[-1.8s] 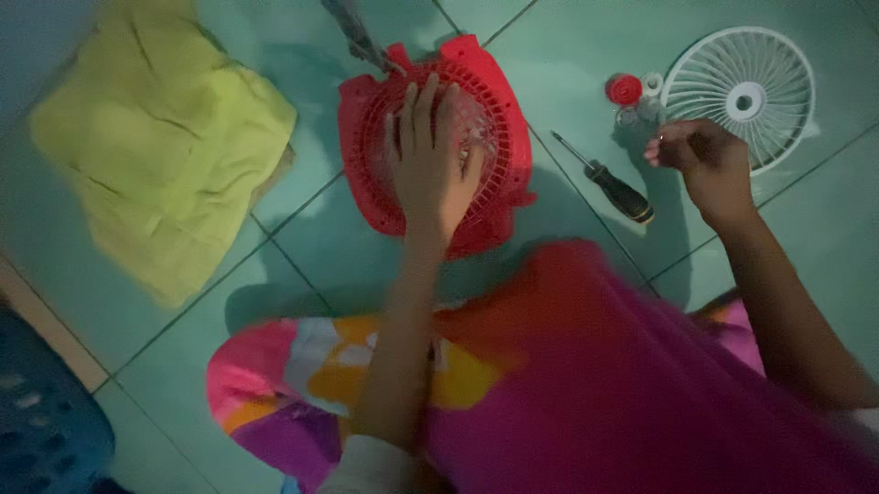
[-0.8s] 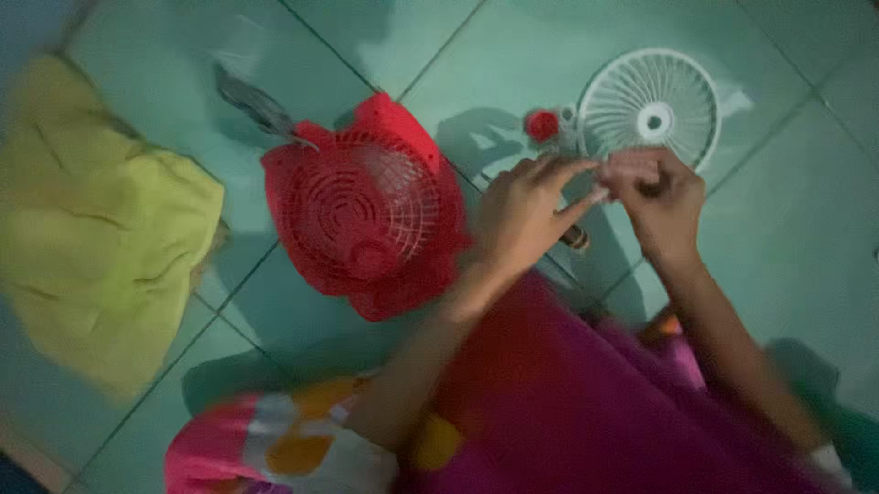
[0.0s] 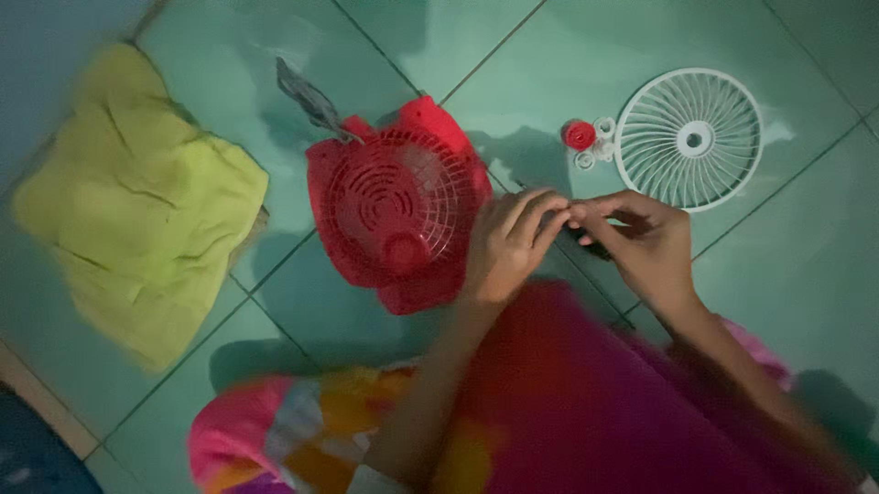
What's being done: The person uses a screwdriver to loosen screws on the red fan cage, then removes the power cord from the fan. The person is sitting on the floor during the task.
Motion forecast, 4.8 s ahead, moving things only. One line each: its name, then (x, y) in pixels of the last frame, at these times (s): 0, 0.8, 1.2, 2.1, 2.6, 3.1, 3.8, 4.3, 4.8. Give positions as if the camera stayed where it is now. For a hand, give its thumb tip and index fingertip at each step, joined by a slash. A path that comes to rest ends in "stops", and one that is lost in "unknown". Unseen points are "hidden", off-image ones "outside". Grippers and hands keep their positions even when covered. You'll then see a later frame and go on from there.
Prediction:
black and yellow screwdriver: (586, 242) (586, 242) (586, 242) (586, 242) (586, 242) (586, 242) (559, 208) (541, 241) (554, 246)
small metal screw: (571, 207) (569, 211) (579, 219) (588, 210) (589, 223) (588, 203) (500, 203) (472, 200) (479, 205)
left hand: (563, 217)/(554, 198) (561, 225)/(559, 210) (566, 229)/(566, 219) (584, 213)/(581, 204) (588, 229)/(582, 220) (585, 212)/(585, 189) (483, 217)/(485, 204) (444, 205)/(448, 194) (461, 213)/(464, 196)
right hand: (585, 214)/(579, 206) (582, 215)/(573, 215) (589, 224)/(586, 226) (705, 146)/(715, 145) (711, 137)/(717, 139) (594, 203)/(589, 212) (561, 224)/(583, 195) (549, 257)/(547, 235) (547, 267)/(574, 252)

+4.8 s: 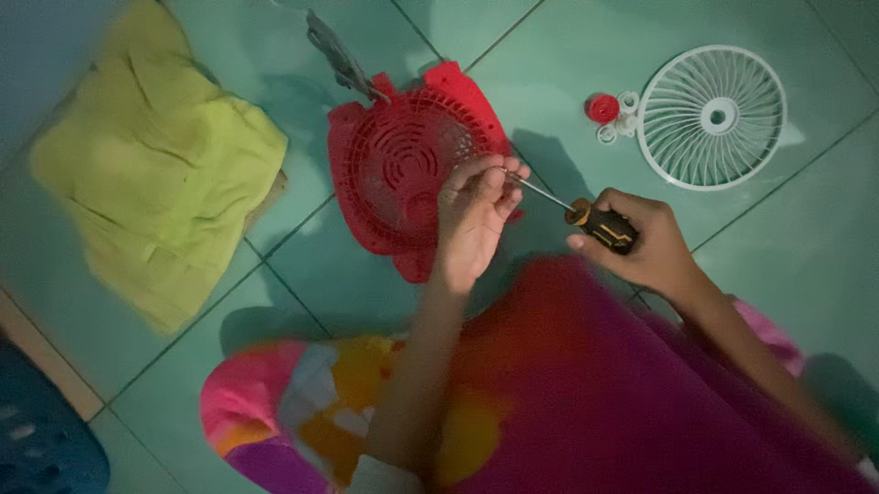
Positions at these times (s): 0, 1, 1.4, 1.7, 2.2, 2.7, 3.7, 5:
red plastic fan body: (415, 169) (415, 169) (415, 169) (415, 169) (415, 169) (415, 169) (439, 170) (433, 220)
black and yellow screwdriver: (585, 215) (602, 217) (585, 187) (597, 185) (608, 180) (618, 174) stops
small metal screw: (510, 173) (527, 175) (535, 164) (557, 181) (620, 182) (663, 160) hidden hidden
left hand: (490, 180)/(494, 162) (513, 175)/(522, 167) (519, 172)/(526, 156) (544, 190)/(549, 175) (619, 187)/(617, 178) (681, 157)/(658, 141) (421, 120)/(412, 112) (464, 196)/(395, 145)
right hand: (572, 241)/(600, 228) (592, 243)/(608, 241) (587, 211)/(606, 194) (591, 203)/(615, 169) (633, 183)/(621, 184) (666, 172)/(655, 174) (735, 114)/(745, 112) (475, 139)/(461, 106)

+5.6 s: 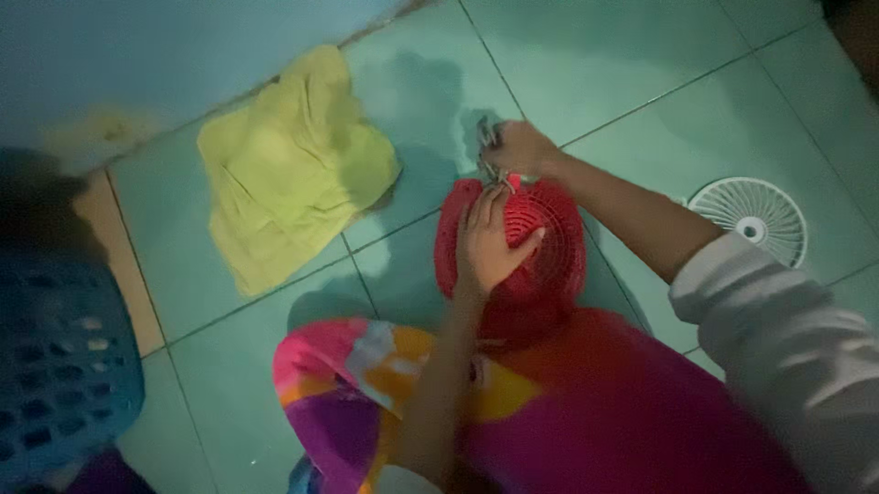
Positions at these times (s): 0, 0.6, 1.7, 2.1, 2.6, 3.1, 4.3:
grey power cord: (490, 148) (548, 163) (556, 194) (556, 177) (530, 172) (532, 161) (519, 184)
left hand: (544, 232)/(503, 187) (488, 204)/(484, 186) (513, 190)/(512, 182) (511, 187)/(508, 181) (483, 157)/(474, 145) (475, 164)/(476, 154) (498, 177)/(479, 174)
right hand: (481, 153)/(495, 147) (579, 168)/(559, 172) (588, 182)/(593, 175) (599, 152)/(604, 166) (582, 173)/(564, 184) (597, 136)/(593, 150) (543, 169)/(534, 171)

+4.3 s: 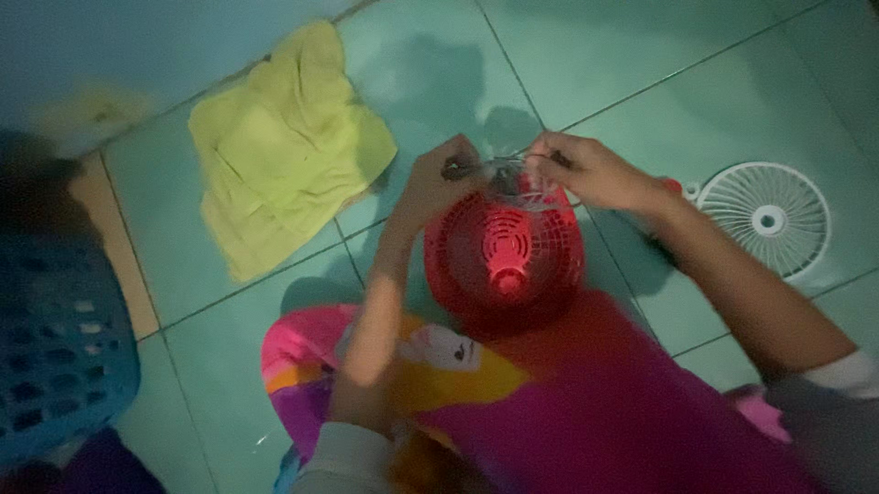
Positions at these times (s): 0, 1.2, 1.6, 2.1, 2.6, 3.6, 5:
grey power cord: (511, 180) (530, 179) (521, 169) (505, 168) (494, 161) (478, 160) (471, 162)
left hand: (490, 172)/(471, 168) (498, 197)/(498, 194) (477, 150)/(477, 161) (445, 156)/(440, 169) (481, 175)/(462, 161) (463, 172)/(452, 168) (474, 179)/(460, 178)
right hand: (537, 165)/(528, 166) (558, 142)/(576, 155) (569, 121)/(590, 141) (547, 122)/(557, 129) (519, 177)/(509, 146) (518, 183)/(518, 157) (500, 194)/(491, 168)

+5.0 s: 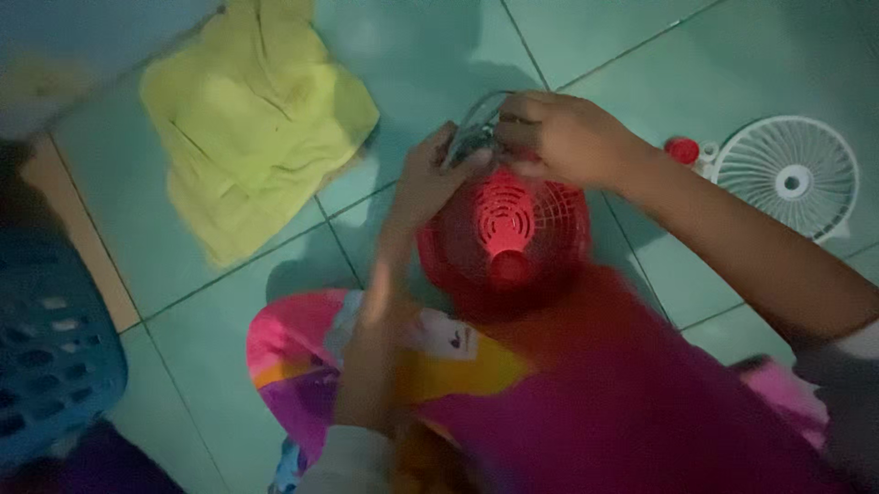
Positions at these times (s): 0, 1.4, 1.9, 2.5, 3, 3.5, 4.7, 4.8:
grey power cord: (478, 129) (487, 126) (502, 101) (511, 98) (500, 92) (490, 119) (473, 111) (483, 110)
left hand: (481, 149)/(464, 146) (429, 122)/(432, 141) (402, 99)/(421, 107) (478, 127)/(460, 87) (458, 130)/(444, 102) (420, 132)/(419, 141) (419, 105)/(427, 120) (436, 107)/(442, 114)
right hand: (511, 166)/(501, 136) (540, 115)/(545, 118) (577, 65)/(578, 81) (588, 90)/(608, 63) (556, 89)/(551, 101) (571, 83)/(559, 95) (495, 171)/(498, 136) (507, 167)/(523, 142)

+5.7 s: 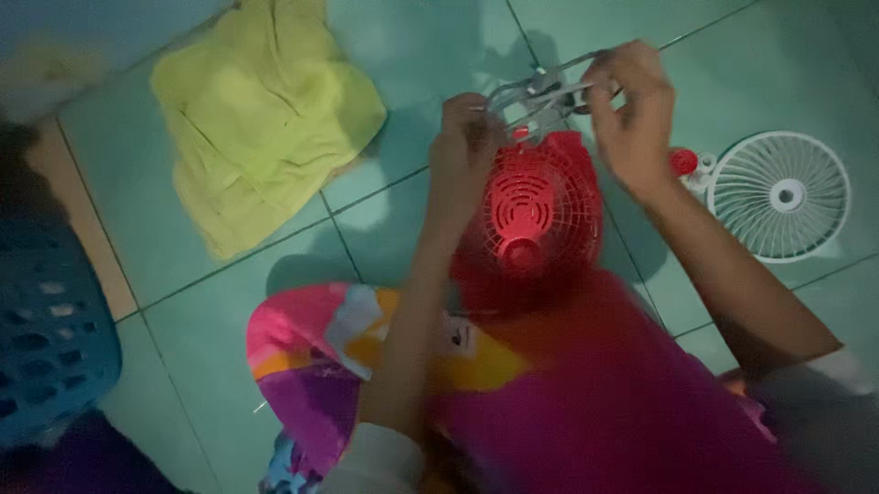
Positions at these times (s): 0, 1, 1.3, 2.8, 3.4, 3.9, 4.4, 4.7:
grey power cord: (538, 97) (515, 128) (515, 124) (526, 141) (536, 153) (518, 140) (503, 146) (496, 137)
left hand: (494, 123)/(484, 102) (449, 110)/(456, 132) (400, 96)/(400, 125) (394, 140)/(400, 157) (514, 129)/(513, 118) (492, 119)/(505, 120) (444, 118)/(446, 138) (438, 118)/(438, 137)
right hand: (599, 82)/(597, 86) (537, 194)/(548, 182) (561, 166)/(578, 153) (613, 103)/(606, 122) (551, 140)/(546, 112) (543, 138)/(541, 119) (545, 117)/(550, 103) (560, 98)/(582, 92)

